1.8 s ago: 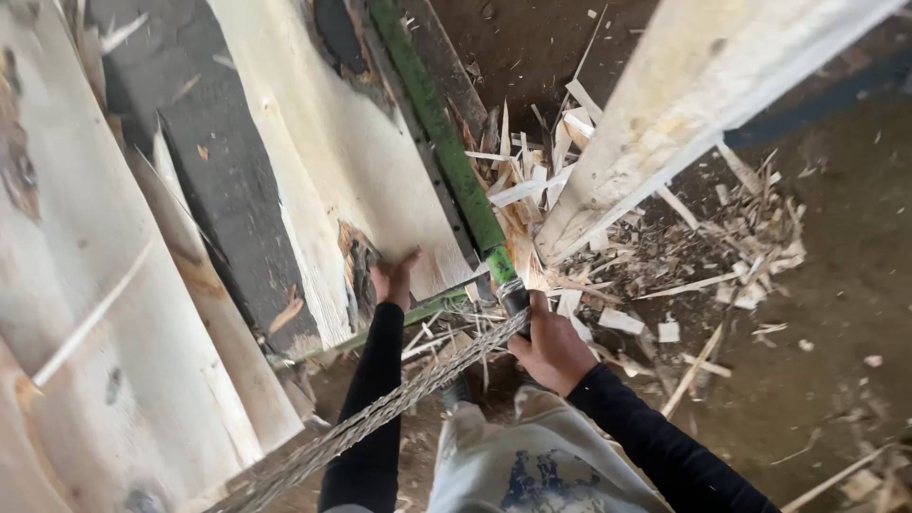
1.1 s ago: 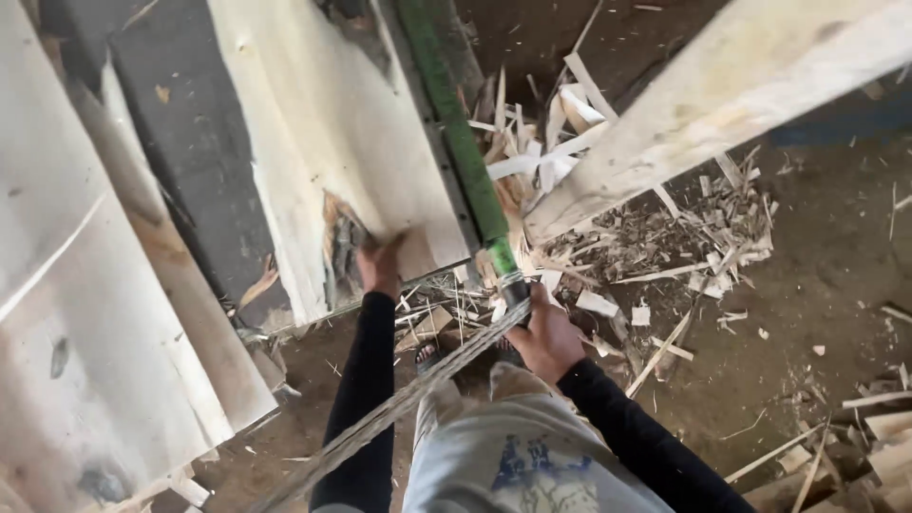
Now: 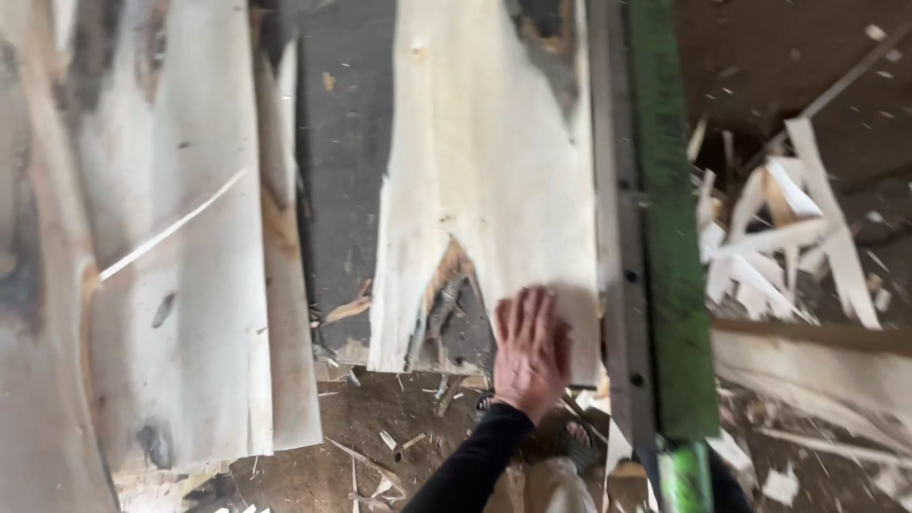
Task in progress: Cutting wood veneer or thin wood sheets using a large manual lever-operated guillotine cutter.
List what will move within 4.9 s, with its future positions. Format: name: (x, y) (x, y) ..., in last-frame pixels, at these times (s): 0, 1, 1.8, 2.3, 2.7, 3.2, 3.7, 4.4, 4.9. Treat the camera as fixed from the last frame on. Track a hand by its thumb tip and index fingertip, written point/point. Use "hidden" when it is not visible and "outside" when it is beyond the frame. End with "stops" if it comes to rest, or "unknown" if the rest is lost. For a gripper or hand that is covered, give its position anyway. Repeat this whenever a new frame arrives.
green guillotine blade lever: (658, 228) (596, 361) (596, 361) (596, 361) (596, 361) (672, 412) outside outside outside
pale veneer sheet with forked end: (492, 171) (459, 138) (416, 166) (416, 166) (450, 170) (458, 172) (500, 161) (477, 410) (523, 362)
long narrow veneer strip: hidden (802, 321) (84, 329) (72, 357) (111, 372) stops
left hand: (563, 325)/(544, 286) (566, 372)/(544, 321) (372, 329)/(384, 313) (395, 358)/(372, 334) (448, 344)/(399, 327) (432, 317)/(402, 308) (450, 245)/(440, 245) (452, 491)/(441, 402) (511, 428)/(476, 353)
right hand: (526, 261)/(527, 249) (813, 395)/(829, 370) outside/(544, 423) outside (719, 499)/(707, 491) outside outside outside outside

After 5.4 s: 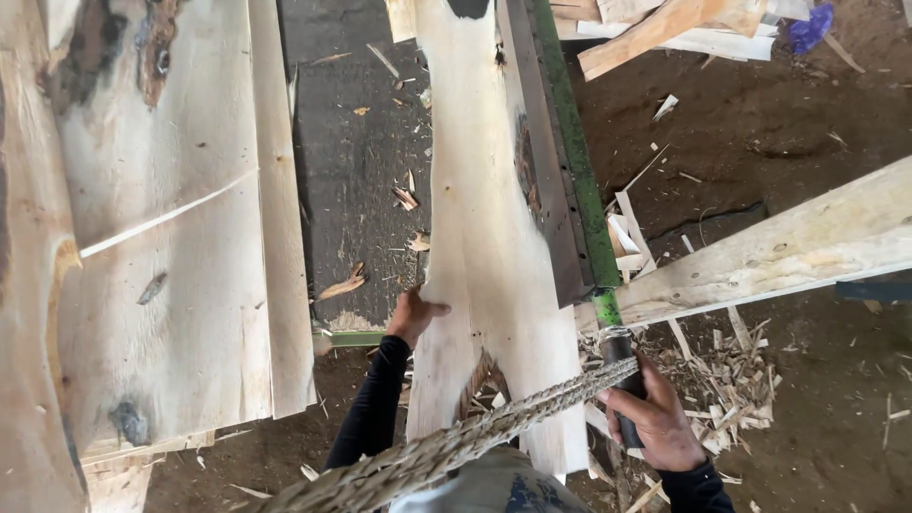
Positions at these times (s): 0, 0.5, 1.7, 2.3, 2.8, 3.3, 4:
green guillotine blade lever: (570, 164) (565, 166) (538, 178) (555, 172) (550, 172) (555, 166) (561, 164)
pale veneer sheet with forked end: (487, 235) (498, 222) (481, 190) (456, 199) (454, 194) (449, 184) (472, 215)
left hand: (448, 311)/(433, 284) (471, 296)/(470, 285) (467, 236)/(459, 223) (436, 270)/(410, 246) (495, 286)/(462, 251) (444, 238)/(441, 223) (448, 306)/(430, 277)
right hand: (605, 392)/(605, 350) (596, 383)/(599, 349) (573, 365)/(577, 362) (591, 372)/(589, 346) (577, 375)/(577, 361) (574, 376)/(572, 363) (586, 364)/(591, 360)

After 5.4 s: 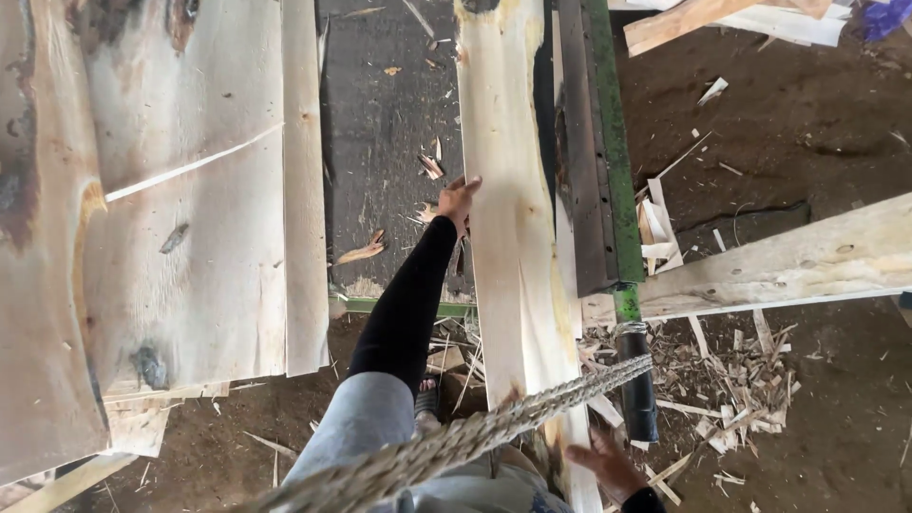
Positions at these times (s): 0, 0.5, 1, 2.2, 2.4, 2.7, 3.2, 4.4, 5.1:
green guillotine blade lever: (604, 157) (604, 157) (604, 157) (600, 158) (585, 173) (589, 170) (586, 174) (604, 167) (604, 167)
pale veneer sheet with forked end: (513, 235) (516, 231) (506, 209) (517, 192) (518, 197) (519, 185) (522, 163) (509, 175) (483, 167)
left hand: (477, 179)/(480, 174) (490, 185)/(488, 177) (482, 323)/(471, 304) (502, 275)/(495, 258) (503, 275)/(497, 262) (504, 264)/(500, 248) (504, 223)/(498, 211) (467, 278)/(496, 281) (488, 199)/(486, 190)
right hand: (567, 446)/(571, 425) (562, 446)/(559, 436) (552, 395)/(553, 387) (613, 380)/(622, 358) (586, 373)/(599, 361) (598, 376)/(606, 356) (594, 371)/(604, 352) (535, 384)/(540, 359) (549, 389)/(551, 374)

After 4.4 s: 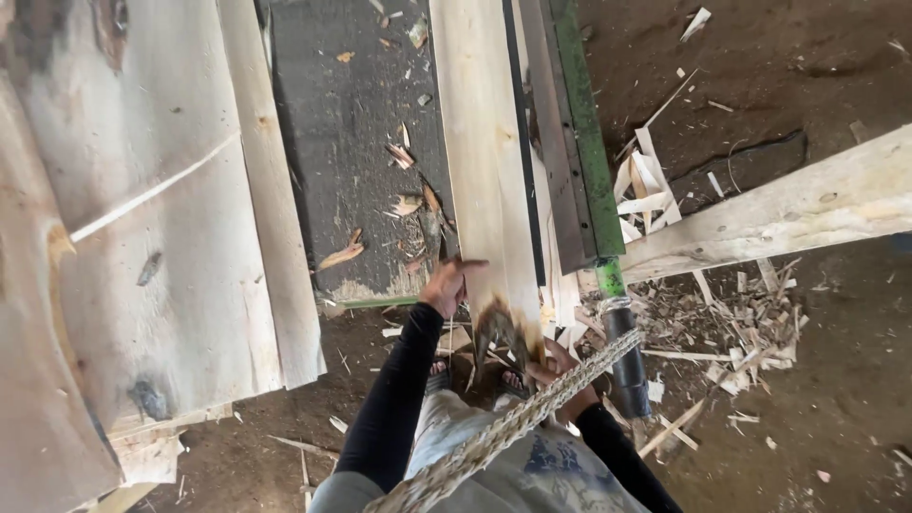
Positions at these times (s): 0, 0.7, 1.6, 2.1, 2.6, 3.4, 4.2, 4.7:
green guillotine blade lever: (580, 135) (580, 135) (561, 171) (545, 177) (552, 152) (560, 149) (561, 149) (573, 155)
pale veneer sheet with forked end: (484, 157) (456, 152) (274, 235) (278, 229) (259, 231) (368, 209) (336, 256) (226, 296)
left hand: (452, 270)/(485, 268) (463, 188)/(461, 177) (358, 231)/(358, 230) (371, 224)/(369, 228) (333, 233)/(329, 224) (324, 271)/(323, 260) (315, 319)/(330, 309) (205, 329)/(228, 323)
right hand: (535, 367)/(538, 340) (551, 367)/(551, 352) (588, 378)/(597, 338) (558, 372)/(582, 344) (580, 370)/(595, 339) (590, 364)/(605, 335) (602, 365)/(609, 344) (603, 379)/(602, 341)

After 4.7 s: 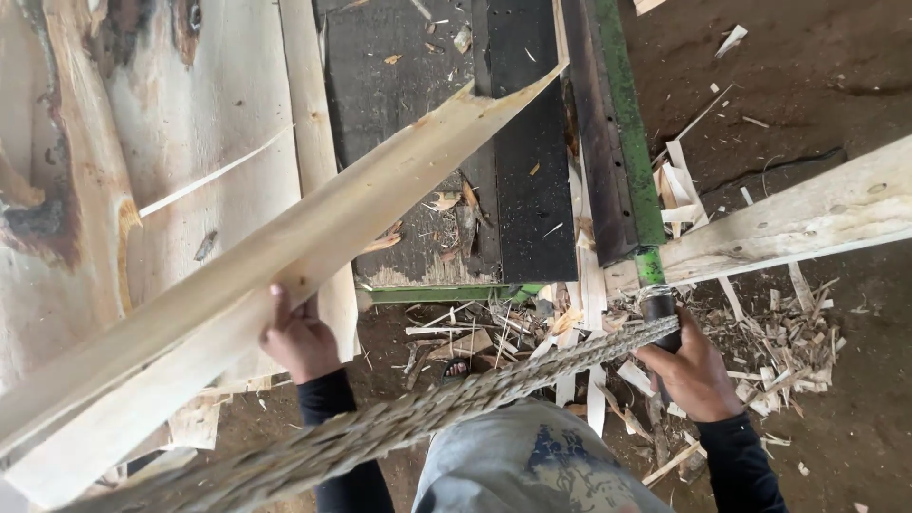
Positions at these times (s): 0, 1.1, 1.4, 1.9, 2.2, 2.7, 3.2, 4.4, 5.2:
green guillotine blade lever: (620, 135) (609, 127) (619, 121) (589, 143) (621, 121) stops
pale veneer sheet with forked end: (285, 264) (322, 171) (340, 189) (326, 178) (326, 145) (501, 214) (505, 215) (503, 203) (544, 200)
left hand: (266, 293)/(285, 289) (349, 182)/(343, 179) (352, 202)/(343, 201) (341, 188)/(333, 183) (340, 174)/(328, 161) (489, 298)/(488, 284) (497, 310)/(486, 282) (523, 314)/(506, 286) (558, 333)/(535, 285)
right hand: (639, 358)/(639, 322) (644, 349)/(650, 324) (655, 340)/(666, 312) (614, 344)/(624, 317) (677, 338)/(646, 318) (559, 364)/(562, 350) (554, 365)/(555, 344) (554, 349)/(558, 317) (618, 339)/(574, 329)

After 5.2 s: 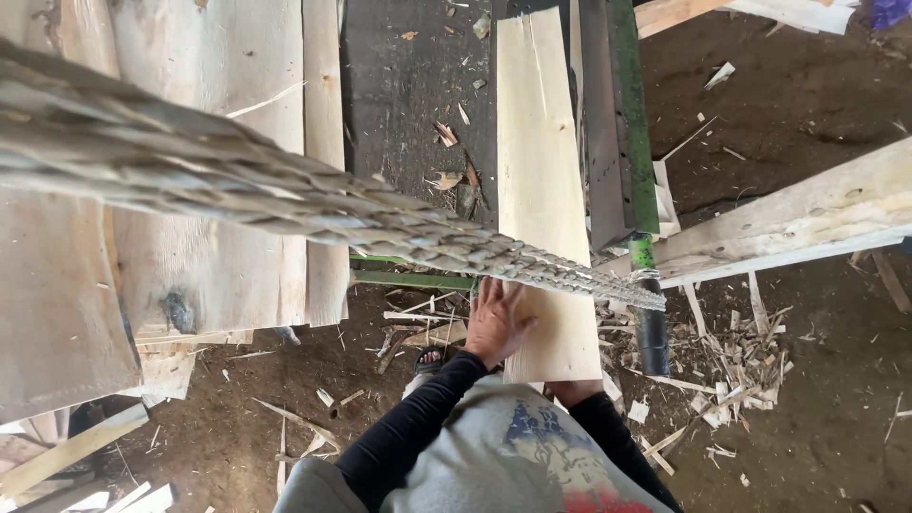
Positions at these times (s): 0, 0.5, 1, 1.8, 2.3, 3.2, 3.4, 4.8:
green guillotine blade lever: (624, 121) (624, 121) (624, 121) (623, 127) (612, 126) (590, 125) (589, 129) (602, 142)
pale veneer sheet with forked end: (542, 192) (534, 190) (534, 200) (541, 196) (540, 149) (538, 128) (539, 133) (536, 143)
left hand: (538, 322)/(521, 275) (512, 294)/(489, 263) (508, 284)/(503, 260) (512, 289)/(510, 244) (512, 229)/(505, 188) (523, 181)/(519, 143) (525, 176)/(522, 139) (530, 184)/(520, 143)
right hand: (595, 331)/(554, 320) (562, 351)/(554, 340) (558, 355)/(556, 341) (623, 340)/(624, 303) (605, 336)/(616, 308) (602, 344)/(612, 296) (600, 343)/(608, 306) (598, 336)/(616, 309)

